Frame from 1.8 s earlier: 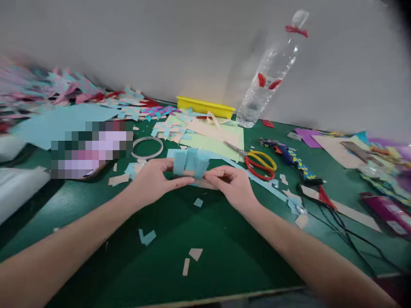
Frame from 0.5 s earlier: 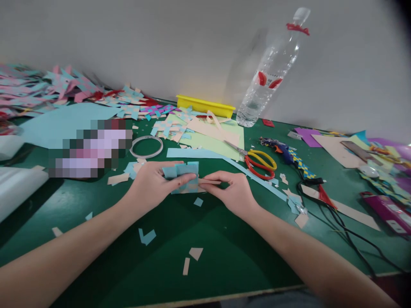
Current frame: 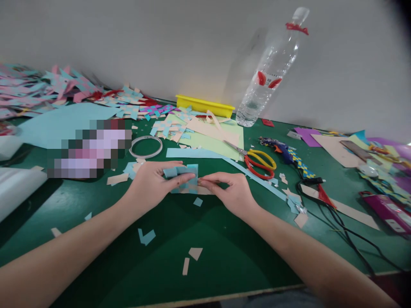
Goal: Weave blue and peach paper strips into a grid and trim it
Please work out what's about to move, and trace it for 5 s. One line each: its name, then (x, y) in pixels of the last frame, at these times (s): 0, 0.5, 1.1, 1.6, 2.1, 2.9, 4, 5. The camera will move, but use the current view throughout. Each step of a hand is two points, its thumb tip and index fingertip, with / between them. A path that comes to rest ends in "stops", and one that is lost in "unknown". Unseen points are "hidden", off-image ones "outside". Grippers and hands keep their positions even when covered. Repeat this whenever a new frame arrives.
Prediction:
blue and peach woven paper grid: (186, 181) (185, 180) (194, 171) (193, 173) (194, 177) (189, 182) (197, 167) (189, 172)
left hand: (191, 178)/(191, 174) (192, 177)/(188, 177) (189, 173)/(186, 177) (190, 177)/(176, 189) (198, 183)/(198, 180) (194, 180)/(197, 177) (188, 168)/(185, 171) (191, 176)/(188, 181)
right hand: (205, 183)/(199, 183) (203, 188)/(199, 188) (208, 178)/(206, 177) (207, 180)/(205, 178) (206, 182)/(202, 182) (203, 189)/(197, 186) (212, 172)/(209, 171) (208, 179)/(203, 176)

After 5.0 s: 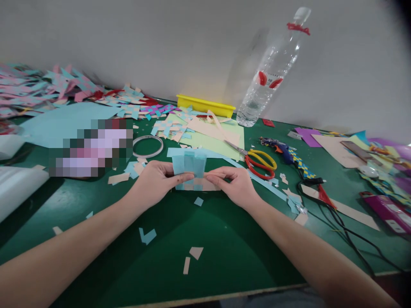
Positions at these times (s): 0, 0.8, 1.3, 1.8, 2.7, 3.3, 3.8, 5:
blue and peach woven paper grid: (190, 172) (195, 168) (199, 164) (193, 174) (190, 171) (189, 169) (187, 177) (190, 169)
left hand: (192, 176)/(189, 180) (191, 170)/(190, 173) (185, 164)/(185, 161) (194, 176)/(193, 174) (193, 179)/(188, 181) (193, 176)/(185, 179) (192, 175)/(187, 181) (183, 162)/(182, 158)
right hand: (209, 178)/(204, 176) (212, 172)/(207, 172) (215, 170)/(211, 171) (210, 178)/(204, 178) (210, 179)/(205, 179) (209, 180)/(206, 178) (206, 183)/(202, 184) (213, 175)/(208, 175)

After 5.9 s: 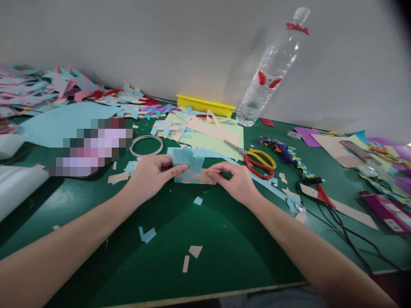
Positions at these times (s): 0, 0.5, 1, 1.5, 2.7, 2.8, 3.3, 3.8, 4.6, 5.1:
blue and peach woven paper grid: (191, 169) (189, 171) (186, 177) (184, 175) (193, 157) (194, 156) (193, 157) (197, 162) (189, 169) (191, 174)
left hand: (187, 167)/(185, 169) (187, 168)/(186, 171) (191, 176)/(189, 179) (190, 172)/(187, 175) (187, 166)/(188, 161) (187, 166)/(188, 164) (184, 162)/(184, 163) (184, 166)/(183, 157) (186, 166)/(186, 166) (187, 168)/(184, 170)
right hand: (212, 174)/(207, 174) (210, 177)/(206, 177) (207, 181)/(203, 180) (208, 179)/(204, 180) (215, 168)/(212, 169) (215, 168)/(213, 169) (211, 174)/(209, 170) (213, 171)/(208, 172) (209, 177)/(204, 178) (207, 182)/(203, 181)

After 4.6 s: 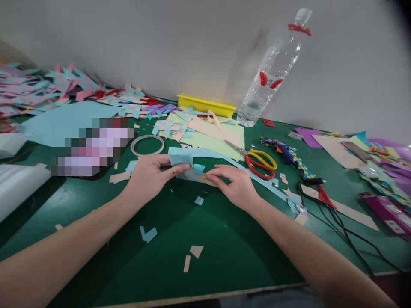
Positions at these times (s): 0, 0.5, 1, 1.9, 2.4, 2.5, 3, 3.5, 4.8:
blue and peach woven paper grid: (191, 169) (192, 174) (198, 163) (198, 165) (197, 165) (195, 166) (191, 169) (192, 170) (197, 165)
left hand: (188, 166)/(187, 166) (189, 168)/(185, 170) (183, 159)/(183, 150) (190, 170)/(185, 175) (191, 170)/(190, 167) (192, 171)/(193, 168) (189, 168)/(189, 167) (189, 167)/(183, 175) (190, 170)/(189, 169)
right hand: (211, 178)/(205, 178) (209, 182)/(204, 181) (218, 170)/(213, 170) (218, 170)/(212, 169) (217, 172)/(212, 172) (215, 174)/(210, 174) (212, 179)/(206, 180) (213, 176)/(206, 174) (214, 173)/(209, 172)

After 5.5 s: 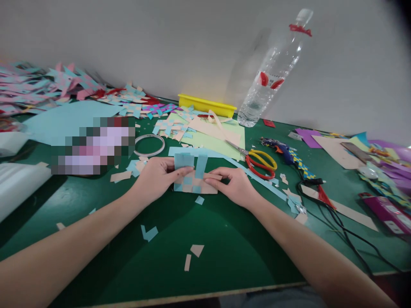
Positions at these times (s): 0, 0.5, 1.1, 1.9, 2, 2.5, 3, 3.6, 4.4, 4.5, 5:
blue and peach woven paper grid: (192, 175) (188, 175) (187, 178) (189, 168) (192, 163) (193, 161) (193, 161) (194, 162) (191, 166) (190, 165) (197, 179)
left hand: (192, 170)/(188, 176) (196, 173)/(186, 176) (194, 171)/(173, 182) (192, 165)/(191, 159) (195, 174)/(195, 164) (201, 182)/(198, 177) (199, 182)/(198, 178) (197, 177)/(193, 176) (196, 174)/(195, 172) (196, 174)/(196, 173) (204, 189)/(204, 192)
right hand: (208, 180)/(205, 181) (205, 185)/(205, 187) (205, 188)/(207, 190) (206, 186)/(210, 187) (208, 182)/(212, 183) (208, 181)/(213, 184) (207, 182)/(212, 184) (208, 182)/(212, 183) (211, 176)/(211, 180) (213, 174)/(210, 175) (211, 190)/(209, 187)

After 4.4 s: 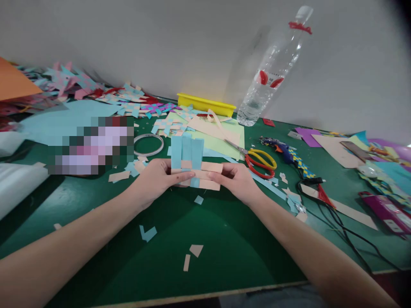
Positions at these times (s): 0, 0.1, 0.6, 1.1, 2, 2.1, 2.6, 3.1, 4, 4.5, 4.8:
blue and peach woven paper grid: (189, 165) (188, 165) (196, 179) (195, 176) (191, 170) (189, 164) (193, 166) (203, 160) (206, 158) (204, 158) (209, 154)
left hand: (194, 173)/(193, 172) (195, 173)/(195, 173) (202, 189)/(202, 192) (201, 186)/(203, 186) (199, 177)/(199, 176) (197, 172)/(196, 172) (200, 176)/(197, 177) (198, 174)/(199, 175) (196, 171)/(195, 168) (194, 168)/(190, 167) (189, 161)/(191, 163)
right hand: (210, 175)/(210, 180) (212, 174)/(209, 175) (210, 190)/(207, 187) (206, 186)/(207, 181) (216, 170)/(207, 179) (217, 174)/(207, 172) (203, 182)/(202, 174) (211, 173)/(209, 167) (212, 170)/(209, 167) (212, 173)/(210, 168) (216, 167)/(214, 163)

